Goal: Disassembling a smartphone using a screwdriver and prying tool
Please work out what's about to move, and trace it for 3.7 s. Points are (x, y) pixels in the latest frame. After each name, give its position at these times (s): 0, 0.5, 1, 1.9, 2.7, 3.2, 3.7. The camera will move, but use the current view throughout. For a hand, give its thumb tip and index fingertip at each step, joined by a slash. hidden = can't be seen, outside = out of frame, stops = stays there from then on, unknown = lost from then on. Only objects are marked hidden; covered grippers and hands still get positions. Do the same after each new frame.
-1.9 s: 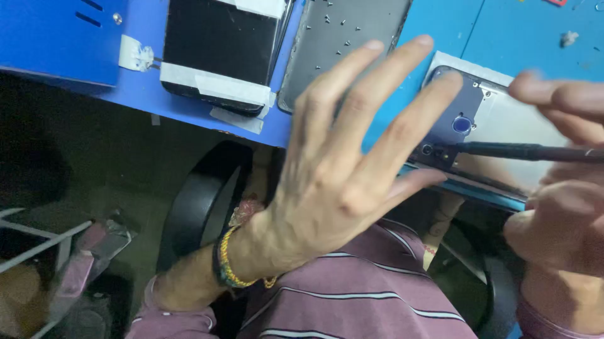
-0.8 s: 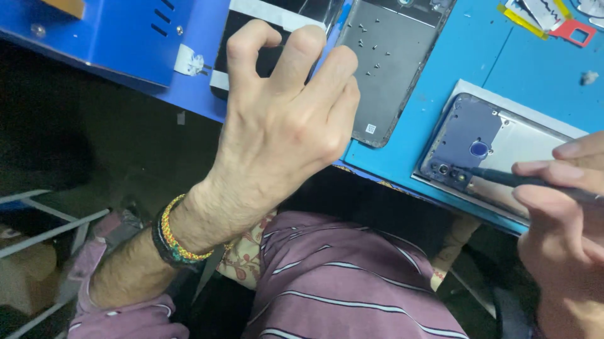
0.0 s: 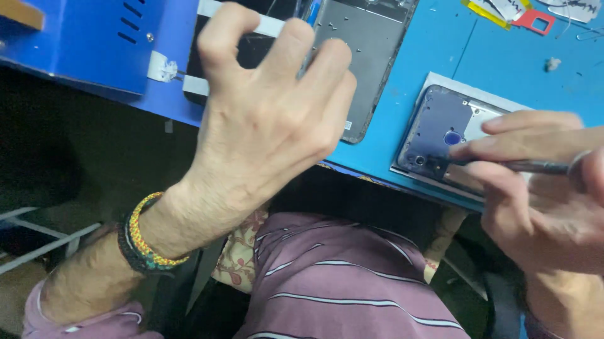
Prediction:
black precision screwdriver: (519, 165) (520, 165) (581, 182) outside outside outside outside
left hand: (311, 53)/(313, 100) (333, 86)/(329, 119) (586, 155)/(579, 184) (597, 185)/(601, 175) (588, 197)/(597, 161) (561, 203)/(564, 199) (562, 201)/(551, 201)
right hand: (481, 156)/(527, 141) (465, 152)/(502, 154) unknown

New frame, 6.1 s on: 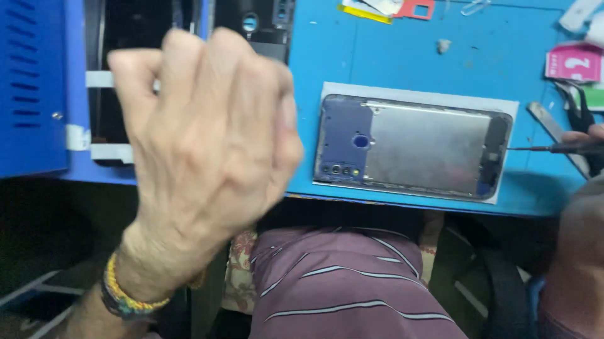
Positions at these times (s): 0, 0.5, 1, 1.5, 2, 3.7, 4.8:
black precision screwdriver: hidden (601, 182) (590, 190) (593, 174) (586, 181) (556, 169) (584, 186)
left hand: (274, 86)/(267, 99) (491, 135)/(503, 157) (525, 140)/(509, 157) (499, 138)/(488, 174) (508, 170)/(487, 167) (208, 85)/(218, 129) (452, 142)/(463, 171)

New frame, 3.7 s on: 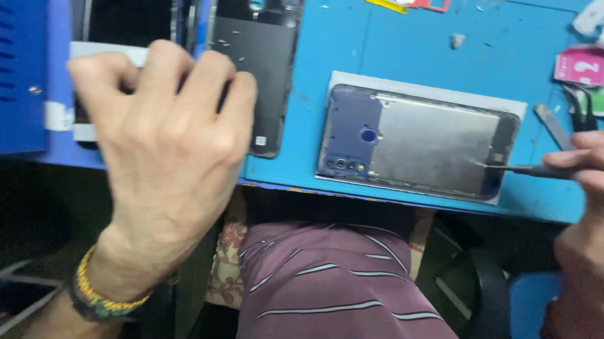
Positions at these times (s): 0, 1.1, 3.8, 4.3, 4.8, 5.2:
black precision screwdriver: (557, 171) (587, 189) hidden (576, 216) (590, 209) (592, 225)
left hand: (209, 63)/(218, 112) (468, 138)/(476, 168) (188, 27)/(207, 72) (317, 121)/(299, 121) (456, 132)/(469, 167) (469, 129)/(472, 163)
right hand: (600, 172)/(572, 176) outside/(566, 181) unknown

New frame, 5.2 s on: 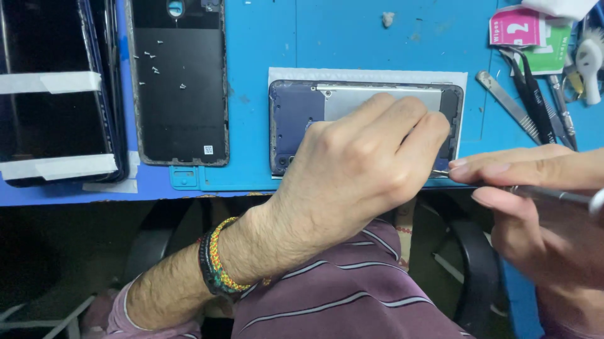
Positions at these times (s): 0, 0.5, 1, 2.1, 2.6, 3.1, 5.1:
black precision screwdriver: (533, 191) (559, 108) (564, 97) (551, 85) (548, 70) (530, 83) hidden
left hand: (401, 117)/(409, 150) (436, 91)/(438, 125) (447, 79)/(456, 107) (464, 126)/(447, 94) (460, 115)/(443, 96) (421, 157)/(447, 138) (161, 111)/(190, 121)
right hand: (479, 176)/(482, 178) outside/(561, 88) outside/(575, 117) (542, 75)/(523, 99) (563, 62)/(530, 72) (549, 76)/(520, 74) unknown

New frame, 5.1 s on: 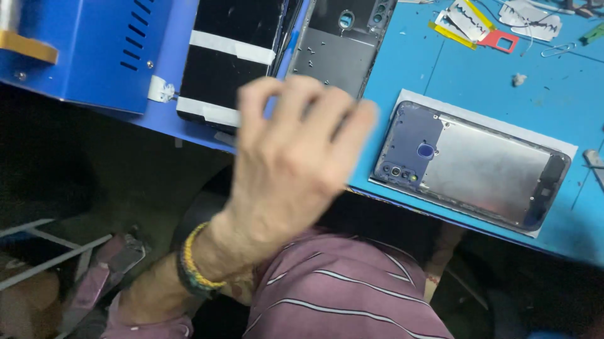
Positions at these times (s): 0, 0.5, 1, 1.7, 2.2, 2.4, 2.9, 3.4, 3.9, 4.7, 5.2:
left hand: (341, 97)/(359, 112) (283, 68)/(307, 88) (340, 78)/(332, 85) (460, 119)/(417, 122) (592, 138)/(561, 165) (591, 129)/(567, 168) (575, 142)/(569, 155) (549, 194)/(551, 159) (550, 189)/(580, 137) (509, 211)/(572, 201) (510, 212)/(573, 200)

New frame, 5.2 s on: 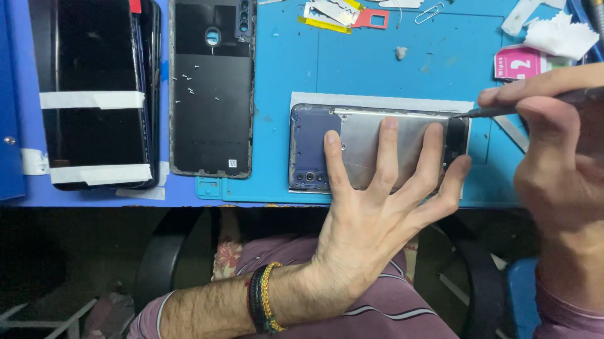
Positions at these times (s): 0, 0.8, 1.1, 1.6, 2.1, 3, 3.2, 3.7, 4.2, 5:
black precision screwdriver: (543, 104) (511, 104) (509, 108) (506, 115) (503, 123) (437, 128) (441, 124) (441, 130) (433, 129) (421, 122)
left hand: (426, 182)/(467, 159) (419, 181)/(462, 160) (430, 189)/(440, 169) (203, 100)/(181, 108) (213, 89)/(201, 109) (297, 123)/(310, 162) (292, 127)/(310, 165) (318, 144)/(324, 151) (339, 147)/(327, 158) (137, 80)/(137, 120)
right hand: (539, 88)/(509, 95) (528, 110)/(504, 101) unknown

